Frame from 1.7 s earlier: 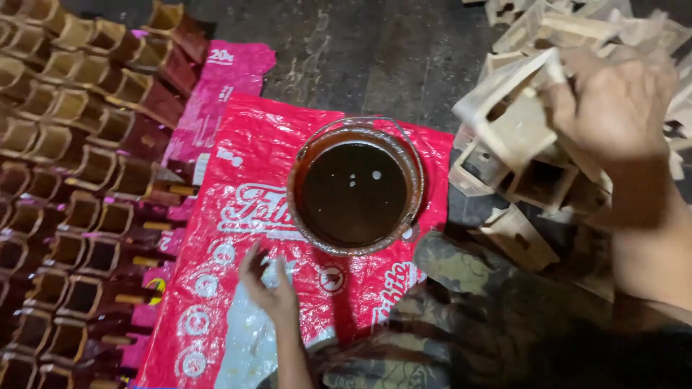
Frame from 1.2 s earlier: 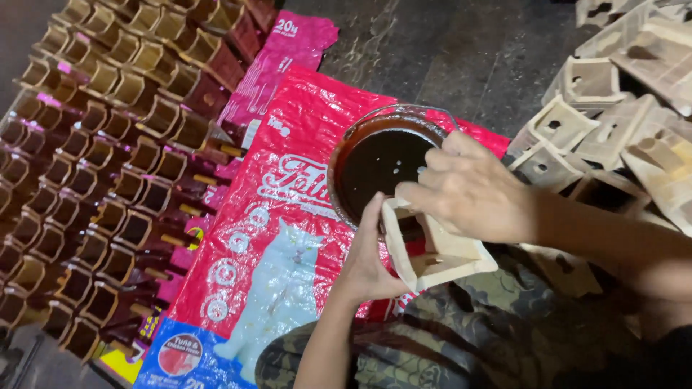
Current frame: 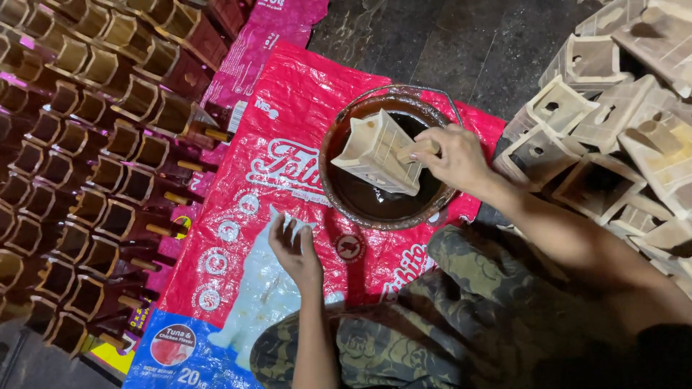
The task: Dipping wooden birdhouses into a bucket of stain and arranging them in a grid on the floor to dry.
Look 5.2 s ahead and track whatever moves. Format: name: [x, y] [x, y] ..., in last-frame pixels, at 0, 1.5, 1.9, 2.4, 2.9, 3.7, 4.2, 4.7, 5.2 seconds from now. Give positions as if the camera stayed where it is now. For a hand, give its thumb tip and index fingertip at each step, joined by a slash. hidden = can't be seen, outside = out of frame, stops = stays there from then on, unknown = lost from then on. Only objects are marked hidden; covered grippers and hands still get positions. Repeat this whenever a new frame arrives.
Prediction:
wooden birdhouse with perch: [378, 155] [376, 163] [383, 173] [380, 168] [373, 149] [366, 146] [386, 154] [392, 154] [385, 151]
left hand: [308, 226]/[278, 217] [322, 244]/[302, 236] [325, 244]/[306, 236] [313, 213]/[295, 207] [334, 183]/[315, 181] [356, 156]/[329, 167] [378, 169]/[338, 174] [378, 167]/[340, 172] [375, 173]/[334, 179]
right hand: [419, 154]/[420, 140] [380, 163]/[387, 154] [379, 161]/[379, 161] [391, 163]/[396, 163] [411, 163]/[418, 147] [409, 189]/[418, 178] [452, 143]/[457, 138] [430, 149]/[434, 139] [414, 132]/[422, 113]

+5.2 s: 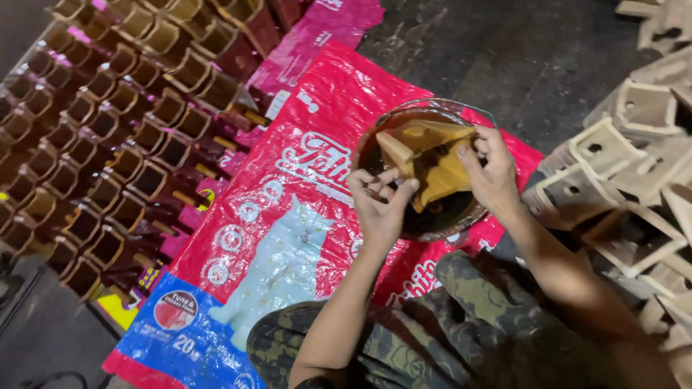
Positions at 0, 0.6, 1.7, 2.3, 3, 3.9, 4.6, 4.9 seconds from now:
wooden birdhouse with perch: [427, 160] [431, 149] [438, 166] [440, 165] [442, 153] [429, 175] [430, 160] [431, 162]
left hand: [415, 180]/[372, 178] [413, 174]/[371, 164] [423, 223]/[374, 197] [425, 216]/[386, 192] [430, 212]/[391, 189] [419, 217]/[378, 193] stops
right hand: [459, 147]/[470, 130] [469, 134]/[481, 117] [476, 183]/[514, 160] [477, 176]/[499, 161] [482, 168]/[514, 147] [467, 173]/[484, 154] [468, 168]/[489, 154] [477, 162]/[484, 154]

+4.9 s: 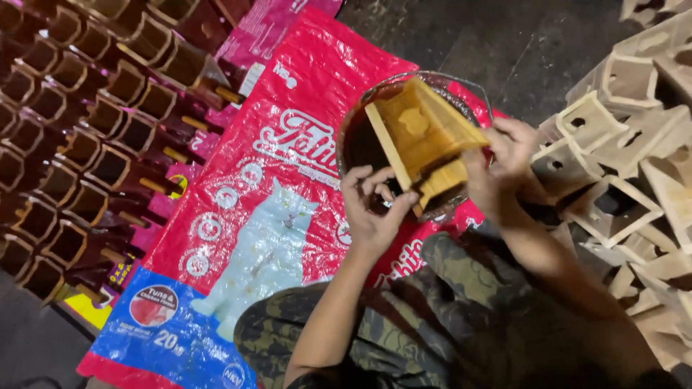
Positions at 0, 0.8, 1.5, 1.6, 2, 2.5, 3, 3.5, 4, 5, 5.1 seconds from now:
wooden birdhouse with perch: [424, 140] [426, 132] outside [253, 1] [224, 23] [211, 29] stops
wooden birdhouse with perch: [559, 168] [559, 168] [559, 168] [559, 168] [559, 168] [559, 168] [559, 168] [559, 168] [543, 175] [544, 171] [564, 172]
left hand: [414, 194]/[369, 170] [411, 170]/[365, 145] [250, 189]/[228, 197] [247, 190]/[229, 198] [251, 195]/[230, 202] [250, 192]/[231, 201] [251, 188]/[229, 197] [258, 186]/[234, 187] [330, 157]/[333, 154] [345, 163]/[317, 150] [387, 170]/[367, 145]
right hand: [470, 139]/[478, 131] [472, 114]/[490, 95] outside outside outside [206, 6]/[217, 9] outside [512, 116]/[508, 75] [545, 135]/[546, 146] [566, 160]/[568, 160] [596, 159]/[606, 159]

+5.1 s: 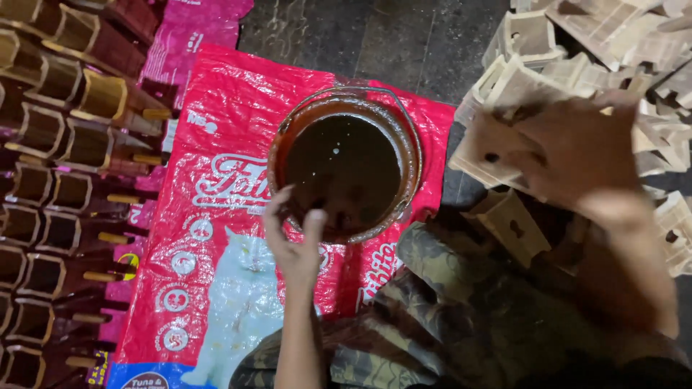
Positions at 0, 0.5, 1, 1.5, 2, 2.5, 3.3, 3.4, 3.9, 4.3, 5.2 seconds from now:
wooden birdhouse with perch: [492, 153] [363, 212] [325, 211] [338, 172] [340, 170] [334, 172] [328, 179] [327, 178] [329, 170] [328, 169] [341, 165]
left hand: [316, 212]/[288, 192] [394, 257]/[319, 192] [354, 240]/[334, 216] [283, 238]/[253, 227] [294, 257]/[273, 252] [302, 256]/[283, 250] [299, 255]/[279, 251] [292, 250]/[273, 245] [301, 211]/[283, 209] [301, 185]/[290, 193] [342, 185]/[303, 193]
right hand: [511, 142]/[521, 138] [399, 240]/[385, 233] [382, 186]/[373, 171] [373, 167]/[371, 155] [359, 171]/[362, 160] [358, 176]/[361, 163] [332, 176]/[337, 167] [333, 175]/[339, 168] [359, 172]/[364, 160] [373, 185]/[379, 171] [392, 158]/[393, 149]

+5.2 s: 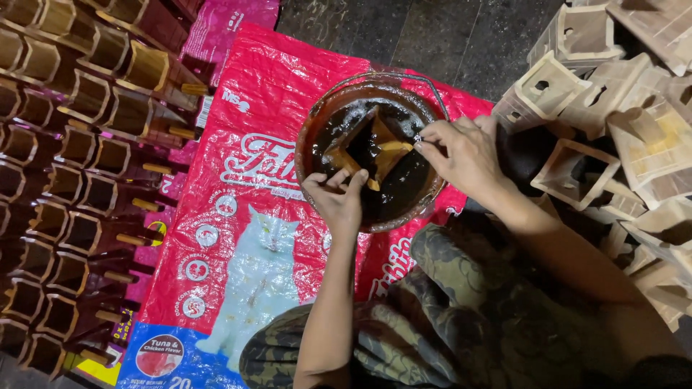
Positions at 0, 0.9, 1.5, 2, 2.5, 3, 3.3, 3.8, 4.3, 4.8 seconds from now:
wooden birdhouse with perch: [368, 148] [360, 160] [366, 160] [364, 171] [363, 171] [360, 166] [356, 160] [364, 162] [359, 157] [370, 165]
left hand: [366, 169]/[326, 174] [351, 189]/[303, 194] [356, 210]/[312, 202] [361, 214]/[316, 198] [364, 223]/[313, 205] [357, 209]/[312, 194] [362, 208]/[312, 193] [363, 212]/[310, 195] [360, 205]/[309, 183] [371, 214]/[309, 186]
right hand: [421, 145]/[422, 135] [387, 131]/[386, 105] [406, 157]/[433, 130] [395, 158]/[414, 151] [398, 167]/[410, 150] [387, 153]/[406, 126] [392, 151]/[412, 122] [398, 149]/[410, 133] [387, 144]/[407, 117] [402, 152]/[408, 133]

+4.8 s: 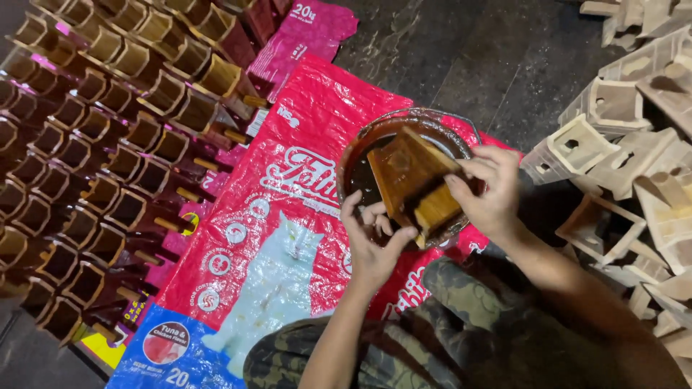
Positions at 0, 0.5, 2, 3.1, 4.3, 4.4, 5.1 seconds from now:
wooden birdhouse with perch: [416, 184] [413, 182] [395, 134] [253, 42] stops
left hand: [411, 228]/[358, 194] [401, 218]/[358, 191] [316, 187]/[303, 173] [306, 197]/[285, 200] [307, 191]/[286, 195] [310, 193]/[283, 194] [305, 203]/[275, 200]
right hand: [446, 177]/[455, 161] [433, 171]/[456, 146] [427, 105]/[445, 83] [258, 24]/[262, 20] [293, 16]/[303, 22] [330, 36]/[344, 35] [554, 154]/[578, 155]

